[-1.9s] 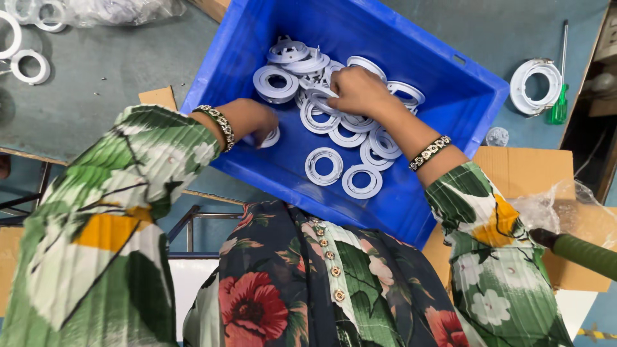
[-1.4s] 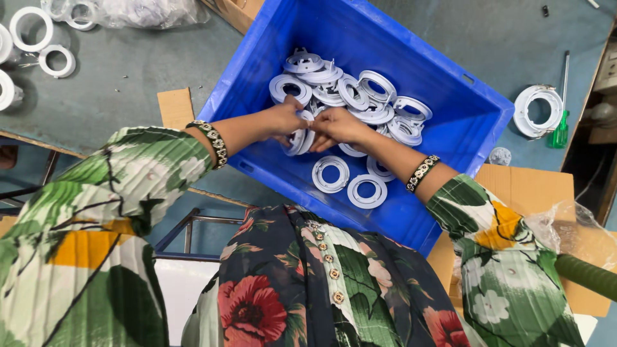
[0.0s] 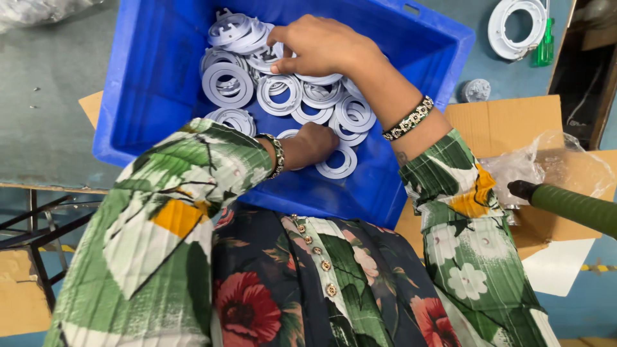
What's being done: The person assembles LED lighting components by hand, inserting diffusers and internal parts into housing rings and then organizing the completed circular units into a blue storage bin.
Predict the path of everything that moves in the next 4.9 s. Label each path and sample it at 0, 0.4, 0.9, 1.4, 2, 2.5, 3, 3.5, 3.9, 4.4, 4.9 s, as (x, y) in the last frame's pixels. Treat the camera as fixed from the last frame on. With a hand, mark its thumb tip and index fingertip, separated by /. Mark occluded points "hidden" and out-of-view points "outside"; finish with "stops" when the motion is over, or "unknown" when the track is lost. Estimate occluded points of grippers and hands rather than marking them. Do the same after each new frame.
white double-rim housing ring: (336, 160) (335, 158) (337, 148) (251, 99) (232, 111) (227, 103) (231, 103) (215, 99) (216, 112) (218, 99) (211, 92)
left hand: (325, 151)/(326, 146) (328, 156)/(320, 153) (327, 149)/(323, 145) (243, 126)/(235, 105) (200, 97)/(211, 85) (221, 120)/(208, 83) (232, 126)/(211, 84) (214, 102)/(203, 88) (200, 94)/(206, 97) (190, 94)/(206, 86) (203, 102)/(201, 81)
right hand: (275, 71)/(272, 44) (273, 74)/(267, 45) (272, 71)/(266, 40) (259, 46)/(258, 68) (255, 57)/(253, 88) (247, 61)/(242, 74) (246, 57)/(240, 79) (242, 78)/(227, 71) (235, 99)/(227, 90) (243, 60)/(236, 80) (244, 66)/(234, 68)

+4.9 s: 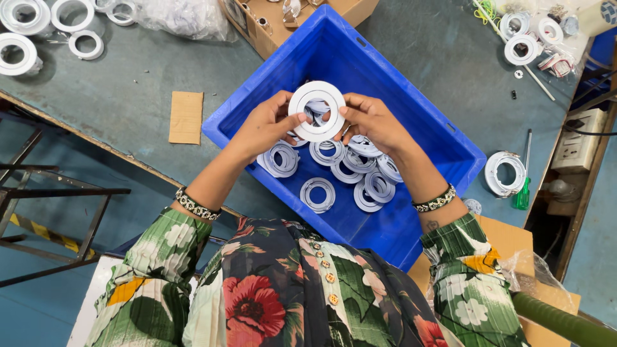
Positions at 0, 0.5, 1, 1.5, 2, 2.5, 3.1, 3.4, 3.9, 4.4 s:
white double-rim housing ring: (316, 111) (318, 119) (304, 103) (89, 132) (44, 81) (64, 80) (87, 92) stops
white plastic ring: (317, 195) (317, 195) (317, 195) (317, 195) (317, 195) (317, 195) (317, 195) (317, 195) (317, 195) (308, 209)
left hand: (303, 116)/(305, 105) (308, 115)/(309, 114) (290, 110)/(292, 105) (90, 123)/(93, 119) (57, 86)/(40, 85) (68, 93)/(38, 93) (214, 58)/(210, 50) (298, 172)/(310, 160) (302, 181)/(313, 170) (296, 201)/(297, 202)
right hand: (340, 106)/(329, 107) (335, 114)/(330, 117) (351, 106)/(346, 93) (349, 123)/(350, 112) (384, 174)/(385, 160) (396, 203)/(400, 196) (391, 189)/(392, 184) (392, 202)/(390, 197) (388, 208)/(387, 205) (389, 203)/(386, 202)

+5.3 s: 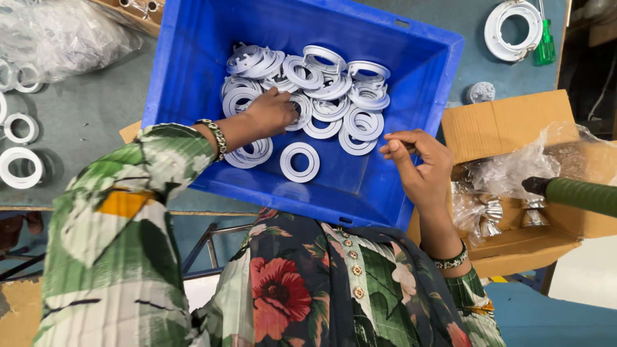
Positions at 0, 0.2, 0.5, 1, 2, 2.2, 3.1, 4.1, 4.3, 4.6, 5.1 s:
white plastic ring: (300, 162) (300, 162) (302, 166) (273, 156) (271, 156) (271, 156) (271, 156) (271, 156) (271, 156) (271, 156) (259, 156)
white plastic ring: (295, 112) (296, 129) (303, 162) (274, 152) hidden hidden hidden hidden hidden hidden hidden
white plastic ring: (322, 121) (322, 121) (322, 121) (322, 121) (321, 145) (312, 164) (306, 160) stops
white plastic ring: (363, 122) (363, 122) (363, 122) (363, 122) (363, 122) (363, 122) (367, 124) (355, 133) (355, 135) (350, 151) (349, 168)
left hand: (282, 136)/(287, 121) (277, 144)/(285, 139) (291, 164)/(290, 165) (259, 155)/(256, 155) (308, 152)/(311, 150) (294, 169)/(292, 167) (353, 128)/(354, 125) (346, 146)/(337, 118) (346, 135)/(340, 113) (342, 146)/(339, 137) (345, 165)/(343, 148)

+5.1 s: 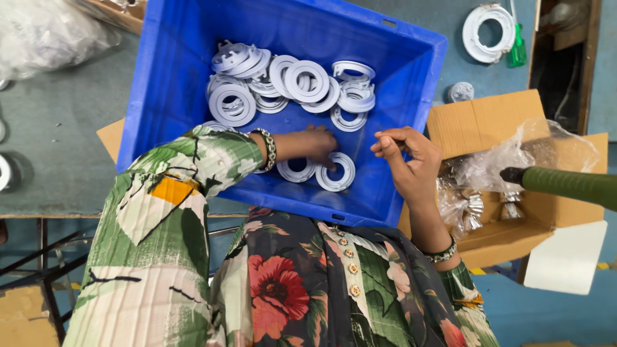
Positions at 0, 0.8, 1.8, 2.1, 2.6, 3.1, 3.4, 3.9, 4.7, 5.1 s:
white plastic ring: (257, 150) (238, 153) (200, 136) stops
white plastic ring: (335, 172) (312, 169) stops
wide flat white ring: (307, 81) (307, 81) (307, 81) (291, 74) (299, 66) (286, 85) (294, 162) (291, 159) (280, 156) (280, 156)
left hand: (331, 169)/(329, 152) (255, 137)/(266, 139) (229, 85)/(233, 79) (241, 90)/(246, 88) (252, 88)/(258, 76) (270, 81)/(278, 75) (259, 100)/(265, 99) (240, 55)/(240, 41) (234, 58)/(234, 39) (239, 81)/(238, 45)
right hand: (384, 137)/(380, 137) (373, 143)/(371, 144) (331, 145)/(333, 123) (296, 84)/(298, 67) (307, 71)/(307, 58) (289, 78)/(291, 60) (290, 158)/(285, 144) (300, 163)/(288, 137) (284, 105)/(286, 87) (288, 103)/(287, 86)

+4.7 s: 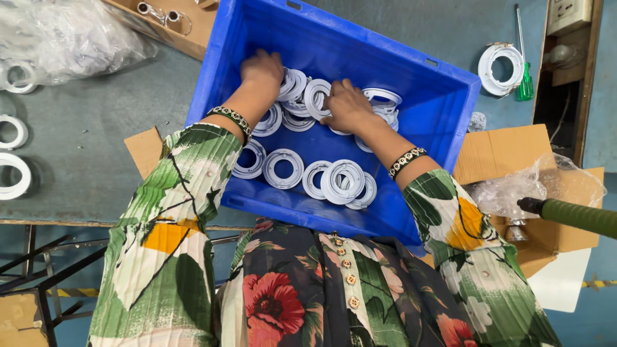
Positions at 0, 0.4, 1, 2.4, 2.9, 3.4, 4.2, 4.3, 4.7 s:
white ring with clip tabs: (319, 99) (321, 98) (332, 78) (326, 53) (327, 56) (325, 55) (328, 57) stops
white ring with tabs: hidden hidden (304, 95) (304, 95) (304, 95) (304, 95) (310, 95) (311, 99) (303, 131)
left hand: (271, 79)/(271, 61) (279, 103)/(279, 68) (286, 94)/(271, 65) (276, 174)/(288, 166) (268, 107)/(270, 101) (260, 123)/(262, 121) (304, 121)/(292, 106) (299, 122)/(291, 108) (278, 139)/(276, 138)
right hand: (324, 127)/(327, 110) (329, 125)/(328, 108) (342, 96)/(342, 90) (331, 74)/(332, 66) (334, 80)/(334, 72) (331, 80)/(333, 71) (335, 80)/(335, 72) (336, 81)/(336, 74) (335, 85)/(337, 77)

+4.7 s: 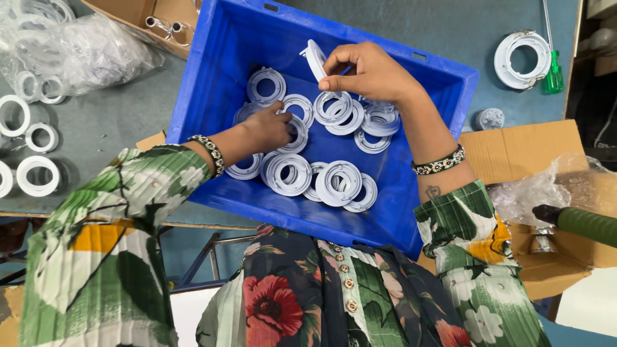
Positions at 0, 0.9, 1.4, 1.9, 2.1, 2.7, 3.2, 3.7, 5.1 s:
white ring with tabs: (290, 134) (319, 151) stops
white plastic ring: (333, 107) (335, 112) (340, 113) (319, 111) hidden hidden hidden hidden hidden
white ring with tabs: (381, 120) (381, 120) (381, 120) (381, 120) (381, 120) (372, 119) (327, 105) (298, 96) (293, 95)
left hand: (278, 141)/(277, 141) (322, 122)/(321, 101) (332, 139)/(336, 110) (314, 125)/(326, 106) (335, 130)/(340, 112) (361, 131)/(369, 115) (316, 119)/(313, 99) (286, 112)/(288, 90) (284, 112)/(282, 92)

